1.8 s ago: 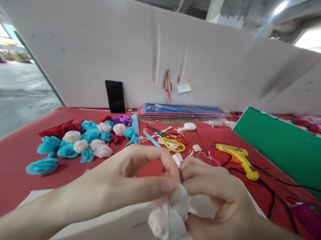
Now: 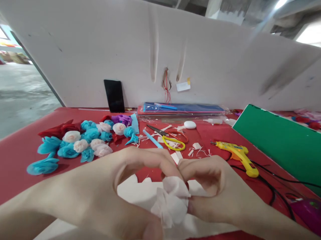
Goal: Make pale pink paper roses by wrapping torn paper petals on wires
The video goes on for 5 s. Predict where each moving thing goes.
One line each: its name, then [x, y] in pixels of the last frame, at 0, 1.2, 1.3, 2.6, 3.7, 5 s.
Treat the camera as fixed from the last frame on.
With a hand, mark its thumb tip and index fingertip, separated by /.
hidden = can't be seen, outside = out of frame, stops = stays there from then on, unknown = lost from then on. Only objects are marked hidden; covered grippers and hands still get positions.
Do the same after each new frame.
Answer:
pale pink paper rose: [171, 202] [159, 204] [158, 202] [175, 156] [178, 150] [181, 137]
right hand: [176, 213]/[171, 205] [170, 212]/[169, 208] [168, 213]/[169, 210] [176, 153]/[171, 152] [179, 149]/[180, 161] [183, 140]/[180, 150]

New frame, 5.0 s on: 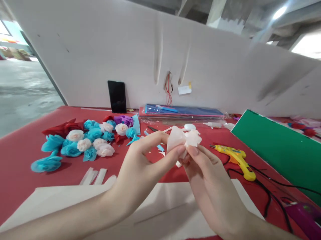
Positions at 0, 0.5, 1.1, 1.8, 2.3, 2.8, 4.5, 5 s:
pale pink paper rose: [185, 139] [190, 110] [195, 112] [197, 115] [205, 114] [211, 116] [190, 160] [185, 171]
left hand: [183, 146]/[182, 159] [193, 118]/[187, 135] [187, 124]/[192, 127] [181, 127]/[196, 129] [180, 128]/[205, 130] [187, 134]/[211, 130] [186, 123]/[191, 157] [184, 141]/[178, 163]
right hand: [187, 142]/[184, 151] [191, 114]/[191, 121] [198, 119]/[200, 130] [197, 116]/[198, 114] [197, 123]/[205, 117] [197, 123]/[204, 121] [185, 158]/[184, 154] [197, 179]/[196, 169]

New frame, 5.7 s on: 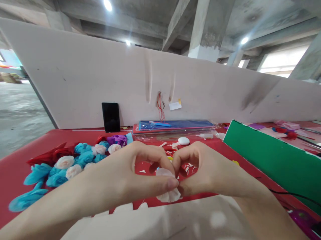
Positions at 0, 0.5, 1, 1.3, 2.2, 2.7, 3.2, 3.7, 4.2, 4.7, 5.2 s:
pale pink paper rose: [168, 187] [171, 169] [174, 150] [174, 144] [184, 142] [189, 145] [187, 143] [188, 144] [192, 146] [195, 143] [196, 140]
left hand: [179, 179]/[170, 192] [166, 142]/[175, 155] [160, 136]/[172, 138] [167, 140]/[171, 129] [169, 154]/[176, 139] [175, 155]/[177, 144] [172, 148]/[174, 140] [167, 152]/[179, 139] [166, 161]/[192, 149] [172, 158]/[189, 142] [164, 161]/[192, 146]
right hand: [175, 204]/[174, 191] [170, 190]/[173, 171] [170, 166]/[168, 154] [170, 154]/[168, 142] [171, 150]/[172, 145] [175, 156]/[173, 148] [178, 152]/[178, 145] [179, 151]/[179, 149] [179, 150]/[179, 144] [181, 150]/[185, 150] [183, 146]/[182, 142]

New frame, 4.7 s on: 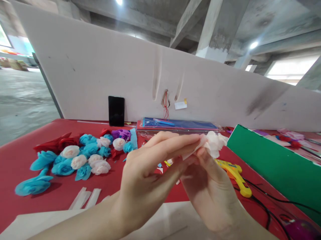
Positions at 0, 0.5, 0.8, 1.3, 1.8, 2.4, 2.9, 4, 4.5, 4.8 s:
pale pink paper rose: [213, 143] [214, 140] [211, 136] [215, 141] [211, 150] [203, 142] [201, 140] [194, 138] stops
left hand: [185, 156]/[210, 141] [177, 159]/[212, 145] [175, 153]/[212, 141] [180, 154]/[208, 147] [179, 152]/[205, 148] [186, 146]/[186, 132] [190, 144]/[180, 125] [188, 140]/[191, 135] [188, 140]/[190, 140] [189, 141]/[190, 140]
right hand: [199, 149]/[202, 149] [201, 145]/[197, 141] [204, 140]/[200, 140] [206, 143]/[201, 142] [197, 150]/[188, 149] [191, 145]/[189, 140] [190, 142]/[188, 140] [184, 141]/[187, 140] [187, 140]/[189, 141] [188, 141]/[191, 147]

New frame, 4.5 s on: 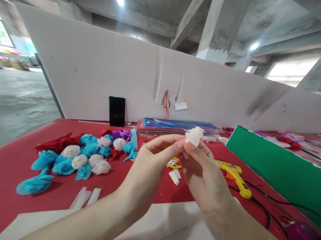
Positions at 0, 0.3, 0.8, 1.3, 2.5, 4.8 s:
pale pink paper rose: [194, 136] [195, 137] [197, 138] [197, 138] [203, 135] [209, 152]
left hand: [188, 140]/[190, 140] [189, 141]/[190, 141] [191, 143]/[189, 148] [189, 141]/[183, 143] [184, 150]/[191, 155] [191, 143]/[189, 155]
right hand: [187, 141]/[189, 141] [187, 141]/[191, 148] [190, 143]/[192, 145] [188, 142]/[188, 145] [195, 141]/[198, 142] [197, 150]/[209, 156]

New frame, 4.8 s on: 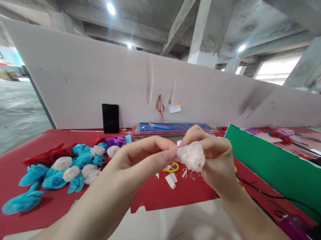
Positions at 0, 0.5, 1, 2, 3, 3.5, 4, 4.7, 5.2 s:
pale pink paper rose: [192, 156] [187, 156] [182, 158] [179, 154] [175, 157] [180, 138] [186, 130] [187, 141] [195, 150]
left hand: [175, 149]/[173, 160] [176, 147]/[179, 165] [188, 162]/[176, 162] [184, 158]/[177, 160] unknown
right hand: [182, 154]/[191, 160] [179, 154]/[186, 162] [178, 152]/[182, 166] [178, 151]/[181, 160] [175, 154]/[175, 158] [175, 146]/[175, 140] [179, 137]/[184, 135] [176, 150]/[181, 151] [183, 163]/[181, 158]

